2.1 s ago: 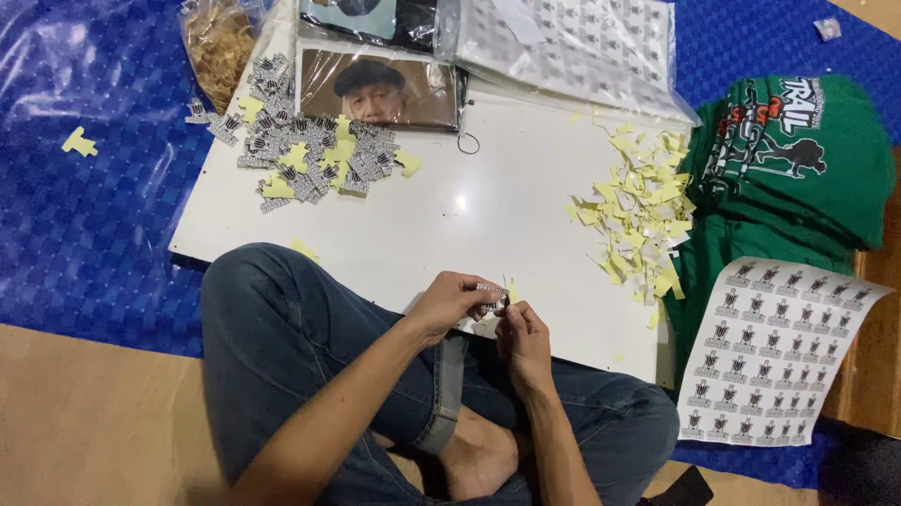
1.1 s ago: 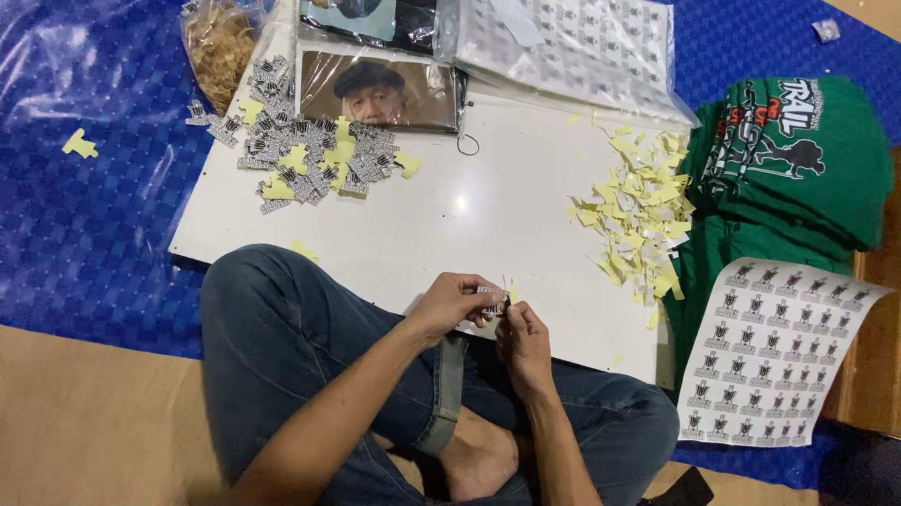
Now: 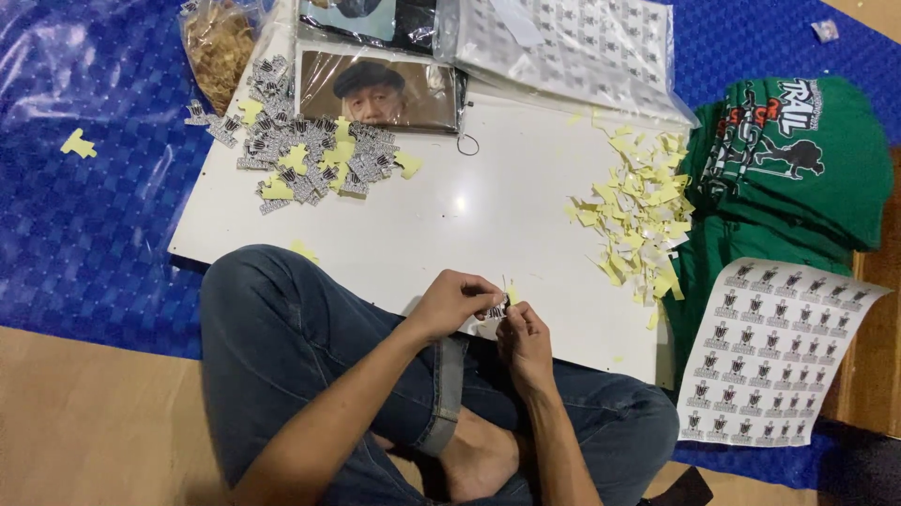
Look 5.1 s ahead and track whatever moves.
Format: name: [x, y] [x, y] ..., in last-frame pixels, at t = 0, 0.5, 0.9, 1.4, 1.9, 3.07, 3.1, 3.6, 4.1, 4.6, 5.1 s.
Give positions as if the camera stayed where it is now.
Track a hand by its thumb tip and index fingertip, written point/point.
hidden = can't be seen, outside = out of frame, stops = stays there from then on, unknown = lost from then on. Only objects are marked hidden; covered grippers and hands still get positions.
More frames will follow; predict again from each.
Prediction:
small printed logo sticker: [490, 312] [493, 312] [494, 312] [491, 310] [501, 308] [342, 152] [340, 152] hidden hidden hidden hidden
small black thread snips: [507, 305] [506, 306] [507, 306] [519, 305] [532, 302] [584, 260] [600, 258] [579, 286] [717, 350] [635, 329] [553, 309]
white sheet of logo stickers: [767, 351] [767, 351] [767, 351] [767, 351] [767, 351] [767, 351] [767, 351] [767, 351] [789, 356] [493, 226] [457, 220]
left hand: [498, 300]/[504, 294] [498, 300]/[502, 295] [499, 301]/[503, 297] [499, 297]/[497, 286] [499, 300]/[503, 290] [344, 168]/[349, 140] [340, 165]/[342, 139] [352, 167]/[347, 153] [388, 179]/[389, 165] [445, 274]/[450, 290] [435, 265]/[435, 255]
right hand: [509, 305]/[506, 324] [508, 307]/[505, 325] [510, 306]/[506, 324] [518, 303]/[504, 311] [516, 301]/[511, 308] [567, 254]/[559, 253] [580, 249]/[577, 247] [567, 287]/[572, 280] [706, 357]/[725, 352] [453, 346]/[452, 304] [528, 304]/[530, 300]

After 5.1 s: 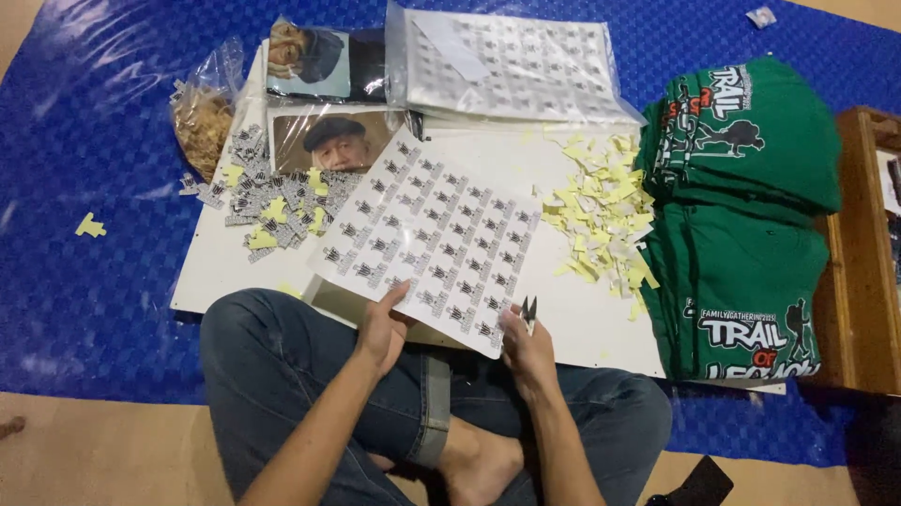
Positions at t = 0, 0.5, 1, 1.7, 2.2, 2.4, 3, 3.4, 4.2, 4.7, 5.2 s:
small black thread snips: [528, 312] [533, 307] [511, 309] [515, 308] [518, 305] [516, 305] [518, 334] [491, 336] [484, 320] stops
white sheet of logo stickers: [427, 242] [426, 216] [412, 251] [419, 238] [422, 238] [419, 230] [414, 229] [408, 233] [413, 231] stops
left hand: [408, 285]/[411, 277] [447, 329]/[447, 309] [445, 320]/[440, 322] [439, 311]/[453, 333] [429, 306]/[434, 320] [436, 301]/[438, 313] [446, 305]/[447, 308] [447, 302]/[450, 307] [468, 312]/[466, 317] stops
right hand: [501, 310]/[507, 307] [506, 310]/[521, 291] [493, 317]/[497, 303] [504, 311]/[506, 296] [508, 311]/[508, 299] [504, 305]/[505, 295] [530, 323]/[504, 321] [501, 331]/[491, 358] [487, 324]/[474, 330] [487, 322]/[472, 329] [484, 316]/[474, 334]

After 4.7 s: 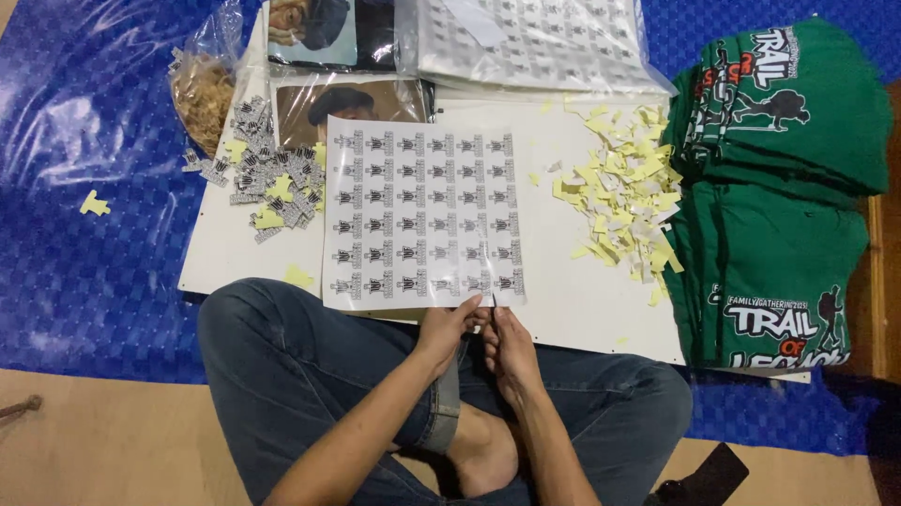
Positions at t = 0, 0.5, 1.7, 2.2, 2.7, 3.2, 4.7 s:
small black thread snips: [494, 305] [494, 300] [499, 288] [498, 284] [497, 279] [498, 287] [499, 278]
left hand: [480, 299]/[479, 303] [484, 293]/[479, 299] [489, 301]/[482, 315] [490, 303]/[480, 316] [487, 305]/[478, 323] [483, 303]/[473, 318] [485, 308]/[479, 313]
right hand: [498, 308]/[483, 314] [495, 302]/[485, 320] [500, 292]/[502, 325] [499, 287]/[502, 316] [497, 283]/[495, 312] [500, 290]/[491, 313] [499, 281]/[489, 286]

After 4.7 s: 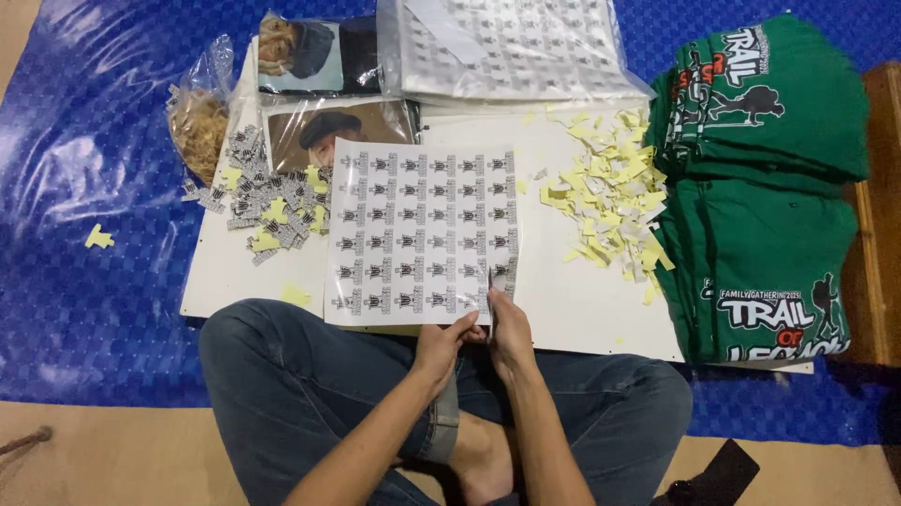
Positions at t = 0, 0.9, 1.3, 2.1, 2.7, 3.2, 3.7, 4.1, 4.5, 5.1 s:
small black thread snips: [490, 284] [492, 282] [489, 279] [489, 270] [486, 264] [485, 258] [486, 255] stops
right hand: [489, 287]/[480, 292] [490, 288]/[482, 294] [489, 289]/[480, 294] [488, 278]/[479, 290] [487, 273]/[479, 285] [487, 267]/[478, 278] [486, 264]/[478, 273] [481, 254]/[479, 270] stops

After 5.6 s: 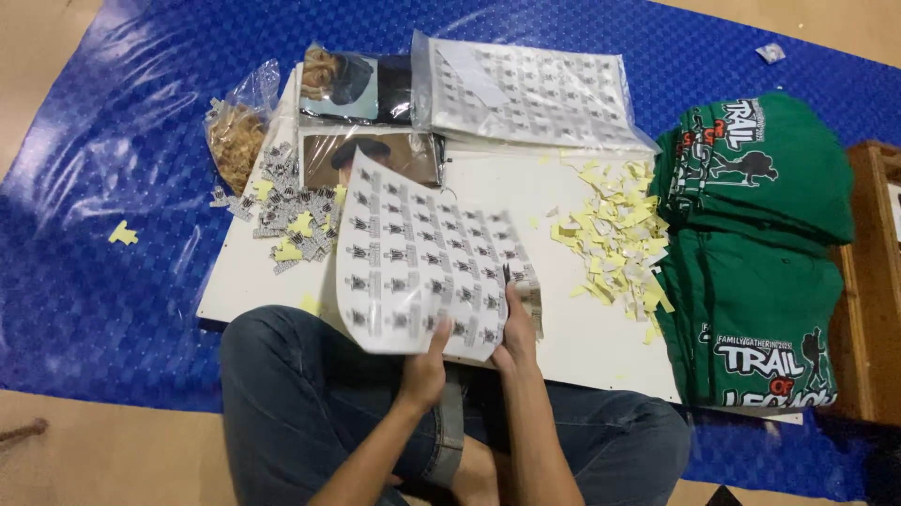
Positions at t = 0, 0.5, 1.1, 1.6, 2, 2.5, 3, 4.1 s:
small black thread snips: [507, 275] [482, 342] [492, 318] [490, 306] [484, 289] [485, 283] [483, 277] [485, 272]
white sheet of logo stickers: [429, 267] [406, 300] [414, 285] stops
left hand: [447, 309]/[443, 305] [416, 355]/[410, 337] [473, 373]/[469, 342] [459, 356]/[472, 298] [464, 356]/[476, 295] [466, 355]/[477, 293] [467, 357]/[475, 295] [468, 364]/[480, 305]
right hand: [504, 280]/[485, 286] [486, 336]/[483, 363] [500, 321]/[488, 328] [499, 304]/[488, 309] [473, 283]/[470, 298] [481, 282]/[471, 300] [474, 277]/[469, 298] [491, 279]/[487, 288]

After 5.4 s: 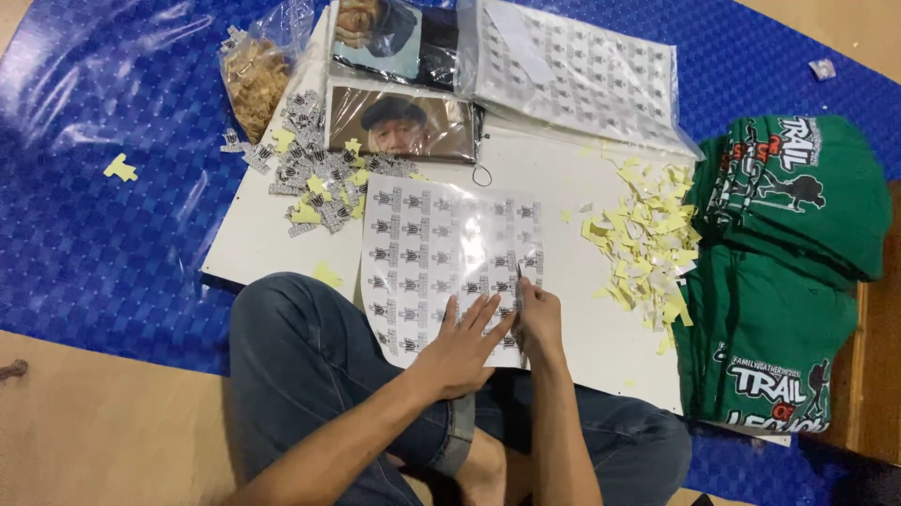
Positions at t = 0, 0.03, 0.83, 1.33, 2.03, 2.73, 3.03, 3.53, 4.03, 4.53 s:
small black thread snips: [520, 273] [520, 274] [526, 277] [526, 274] [524, 274] [528, 270] [527, 271] [535, 268] [537, 279] [538, 271]
white sheet of logo stickers: [450, 273] [451, 273] [454, 272] [456, 273] [457, 272] [459, 273] [459, 273] [466, 275] stops
right hand: [524, 282]/[513, 301] [524, 282]/[513, 301] [527, 286]/[517, 297] [531, 282]/[524, 298] [527, 281]/[521, 294] [531, 281]/[531, 300] [529, 276]/[533, 297] [533, 271]/[535, 289] [539, 282]/[536, 302] [526, 267]/[533, 294]

